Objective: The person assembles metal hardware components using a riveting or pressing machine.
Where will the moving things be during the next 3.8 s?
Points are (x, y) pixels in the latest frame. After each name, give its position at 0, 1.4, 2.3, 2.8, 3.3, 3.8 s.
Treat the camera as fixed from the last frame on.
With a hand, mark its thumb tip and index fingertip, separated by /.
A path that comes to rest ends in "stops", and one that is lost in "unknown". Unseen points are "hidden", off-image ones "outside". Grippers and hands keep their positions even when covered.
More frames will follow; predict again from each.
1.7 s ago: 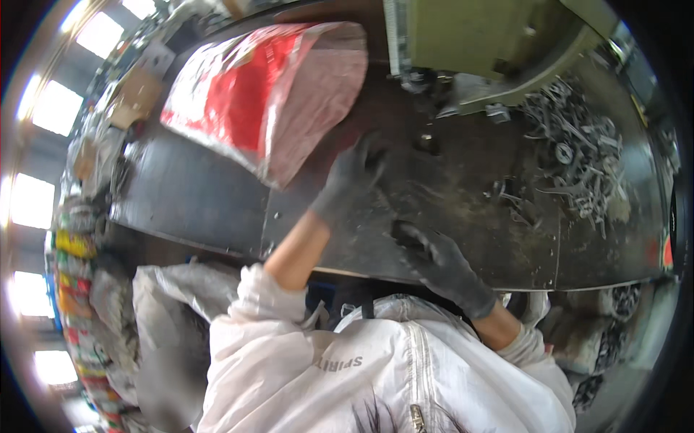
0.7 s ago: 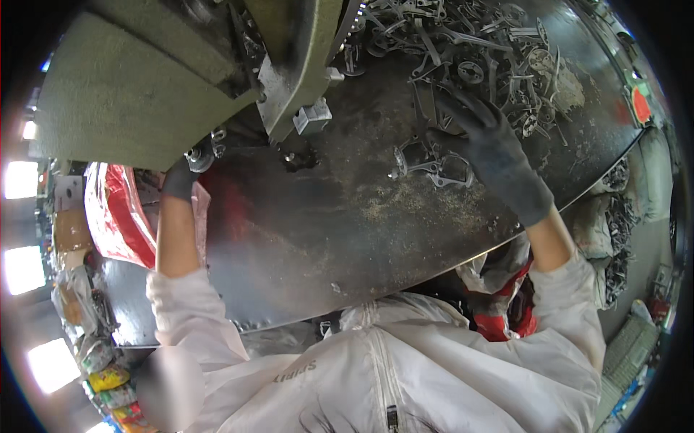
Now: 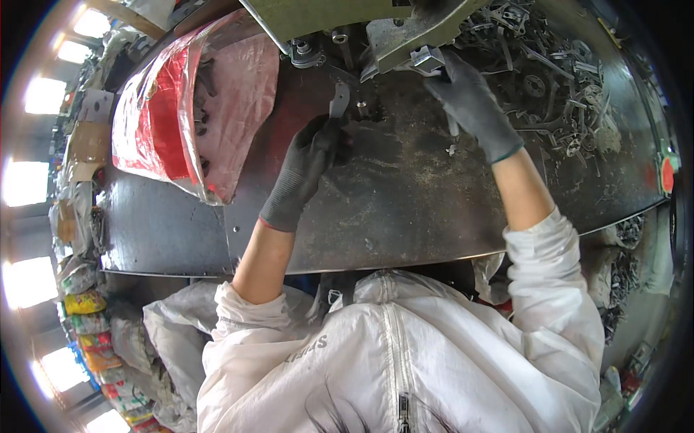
red printed plastic sack: (193, 114) (184, 108) (150, 116) (186, 165) (199, 174) (214, 182)
flat metal trigger lever: (337, 108) (362, 142) hidden hidden hidden hidden
metal caulking gun frame: hidden (393, 141) (330, 192) stops
left hand: (331, 124)/(343, 123) (167, 165)/(152, 155) (192, 183)/(179, 180) (111, 218)/(103, 217) (153, 249)/(168, 251) (240, 277)/(259, 265)
right hand: (430, 87)/(432, 69) (381, 115)/(377, 116) (187, 179)/(200, 161) (394, 177)/(397, 148) (363, 202)/(398, 124) (230, 109)/(222, 75)

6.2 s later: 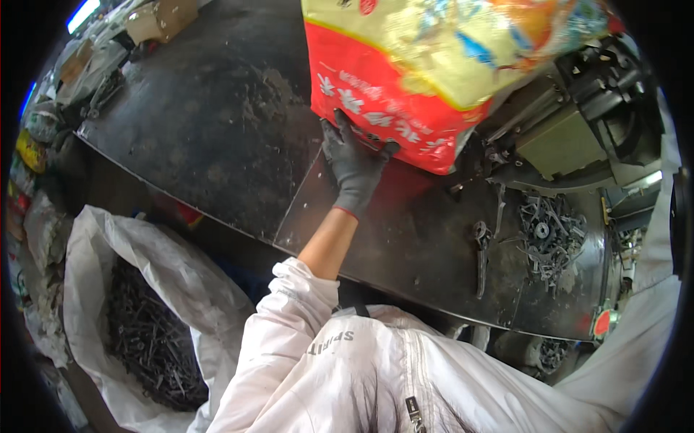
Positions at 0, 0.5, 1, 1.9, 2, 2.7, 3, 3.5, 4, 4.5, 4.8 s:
red printed plastic sack: (434, 70) (432, 72) (458, 61) (465, 49) (467, 55) (452, 90) (421, 38) (552, 358) outside outside hidden
heap of flat metal levers: hidden hidden hidden (327, 103) (318, 111) (348, 122) (377, 130) (393, 127) stops
flat metal trigger lever: hidden hidden hidden hidden hidden hidden hidden hidden (434, 188) (445, 187) (463, 180)
metal caulking gun frame: hidden hidden hidden hidden hidden hidden hidden hidden hidden (547, 222) (520, 212)
left hand: (396, 147)/(331, 114) (424, 151)/(385, 101) (419, 153)/(368, 100) (428, 145)/(399, 96) (422, 144)/(394, 97) (382, 162)/(354, 120) (393, 178)/(381, 138) (444, 212)/(446, 197) (426, 204)/(434, 184) (446, 196)/(440, 206) (459, 185)/(453, 191)

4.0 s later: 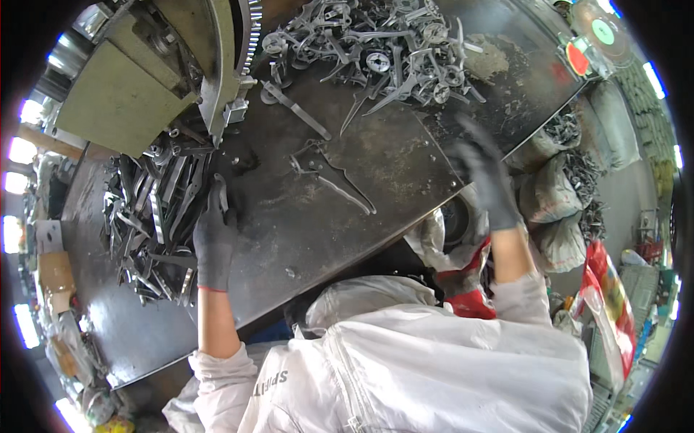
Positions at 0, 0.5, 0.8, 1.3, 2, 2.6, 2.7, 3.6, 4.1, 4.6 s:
flat metal trigger lever: (220, 195) (216, 189) (218, 165) (214, 159) (243, 181) (268, 232) stops
metal caulking gun frame: hidden (284, 101) (232, 156) (227, 167) (232, 167) (230, 225) stops
flat metal trigger lever: hidden hidden hidden hidden (154, 218) (241, 185) (227, 178) (212, 153) (232, 183) (238, 177)
metal caulking gun frame: hidden hidden hidden hidden hidden hidden (276, 105) (254, 151) (264, 158) (261, 155)
left hand: (230, 213)/(219, 191) (216, 204)/(230, 208) (215, 179)/(230, 179) (214, 182)/(212, 183) (157, 234)/(155, 217) (239, 200)/(251, 198) (227, 193)/(239, 192) (223, 169)/(227, 163) (199, 183)/(193, 182) (148, 186)/(154, 180)
right hand: (468, 145)/(465, 130) (331, 129)/(324, 110) (254, 135)/(255, 137) (244, 156)/(245, 151) (252, 163)/(251, 162) (291, 102)/(284, 87) (276, 109)/(272, 99) (237, 153)/(235, 142) (248, 160)/(246, 154) (247, 157)/(247, 156)

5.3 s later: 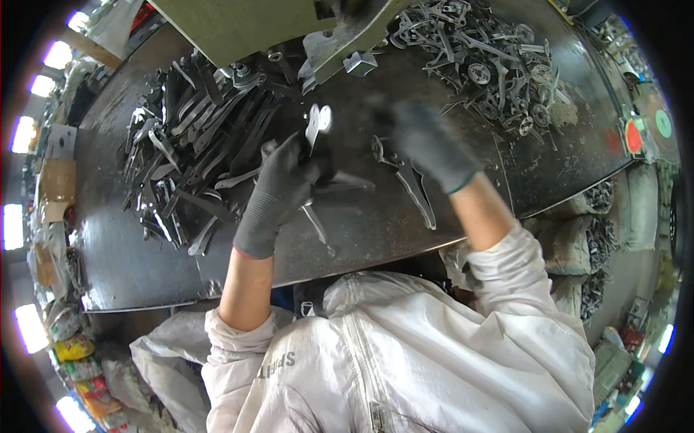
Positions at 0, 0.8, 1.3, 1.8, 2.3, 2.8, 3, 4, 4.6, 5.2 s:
metal caulking gun frame: (323, 152) (301, 200) stops
flat metal trigger lever: (314, 128) (284, 112) (268, 102) (282, 101) (289, 139) (296, 139) (293, 143) (293, 208) stops
metal caulking gun frame: hidden (321, 111) (306, 123) (321, 115) (319, 119) (327, 119) (321, 121) (312, 180) stops
flat metal trigger lever: hidden hidden hidden hidden hidden hidden hidden (300, 134) (297, 112) (290, 102)
metal caulking gun frame: hidden hidden hidden hidden hidden hidden hidden hidden (345, 99) (337, 117)
left hand: (315, 162)/(313, 155) (292, 119)/(293, 114) (297, 115)/(300, 118) (301, 121)/(305, 117) (247, 134)/(243, 128) (251, 139)/(246, 130) (242, 137)/(239, 131) (306, 158)/(303, 159) (290, 121)/(295, 118) (295, 125)/(294, 125)
right hand: (387, 123)/(388, 115) (333, 108)/(328, 102) (330, 119)/(321, 105) (335, 117)/(329, 105) (330, 127)/(326, 116) (329, 126)/(327, 112) (327, 126)/(326, 111) (403, 113)/(394, 89) (343, 98)/(340, 96) (327, 122)/(321, 111)

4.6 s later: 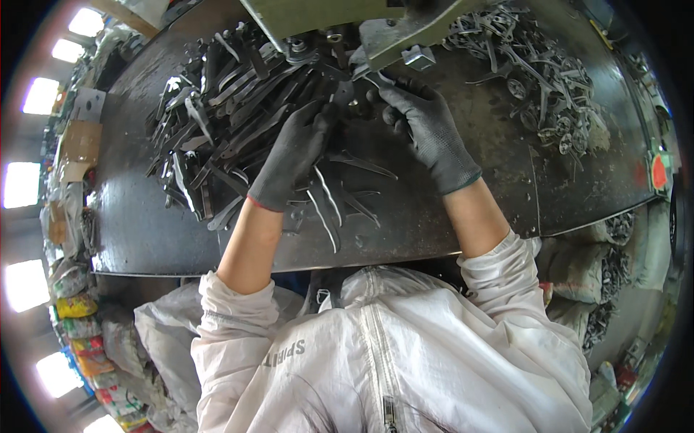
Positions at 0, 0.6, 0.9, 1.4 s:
flat metal trigger lever: (334, 100) (327, 89) (334, 123) (355, 126)
metal caulking gun frame: (385, 92) (374, 109) (370, 106) (378, 114)
left hand: (327, 108)/(331, 106) (330, 113)/(329, 113) (263, 108)/(263, 103) (281, 113)/(283, 109)
right hand: (384, 90)/(380, 88) (363, 113)/(358, 102) (365, 115)/(363, 106) (375, 118)/(372, 111)

